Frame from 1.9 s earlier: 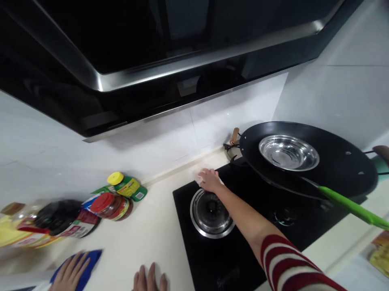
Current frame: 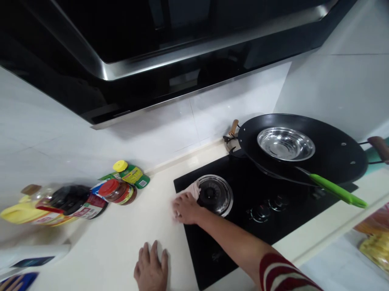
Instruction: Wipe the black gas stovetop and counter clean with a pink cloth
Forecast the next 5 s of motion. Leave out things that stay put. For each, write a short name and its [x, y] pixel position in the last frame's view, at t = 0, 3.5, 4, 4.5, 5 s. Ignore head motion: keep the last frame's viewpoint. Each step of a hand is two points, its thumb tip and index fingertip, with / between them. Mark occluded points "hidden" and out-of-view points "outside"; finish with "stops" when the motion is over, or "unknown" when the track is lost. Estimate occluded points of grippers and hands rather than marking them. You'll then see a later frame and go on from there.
pink cloth: [187, 196] [299, 215] [211, 263] [236, 237] [197, 246]
right hand: [176, 218]/[176, 212] [295, 220]/[295, 204] outside/[198, 268] [236, 245]/[226, 230] [174, 263]/[173, 240]

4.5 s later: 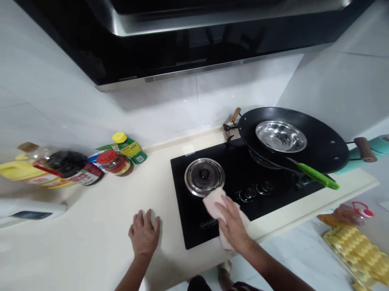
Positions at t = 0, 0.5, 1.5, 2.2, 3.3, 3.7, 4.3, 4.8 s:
pink cloth: [222, 212] [186, 216] [173, 197] [155, 166] [111, 196] [158, 180] [173, 236] [158, 188]
left hand: [155, 219]/[149, 212] [154, 221]/[149, 213] [182, 206]/[175, 191] [158, 170]/[156, 162] [117, 199]/[114, 191] [163, 174]/[162, 167] [180, 253]/[180, 231] [161, 186]/[157, 175]
right hand: [221, 219]/[214, 206] [164, 227]/[165, 210] [219, 200]/[223, 189] stops

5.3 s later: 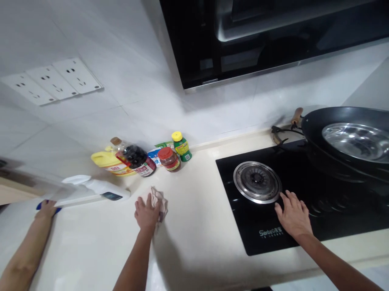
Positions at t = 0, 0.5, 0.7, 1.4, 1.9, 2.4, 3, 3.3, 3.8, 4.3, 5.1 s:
pink cloth: [157, 204] [221, 225] [219, 247] [151, 201] [155, 277] [147, 229] [199, 244] [154, 241] [136, 288] [250, 267] [259, 264]
left hand: [159, 200]/[152, 193] [226, 237]/[225, 218] [224, 261]/[222, 238] [153, 198]/[144, 193] [156, 286]/[150, 268] [150, 227]/[141, 219] [201, 254]/[197, 233] [153, 245]/[146, 231] outside/[131, 280] [263, 286]/[248, 260] [267, 285]/[266, 264]

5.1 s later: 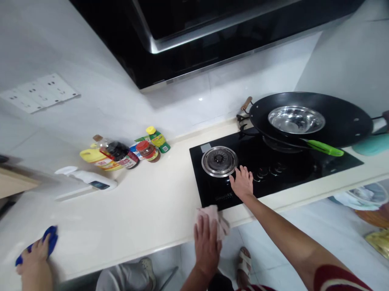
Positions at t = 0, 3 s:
pink cloth: [211, 221] [246, 157]
left hand: [216, 236]/[214, 220] [183, 220]/[181, 210]
right hand: [231, 176]/[236, 169] [237, 155]/[241, 147]

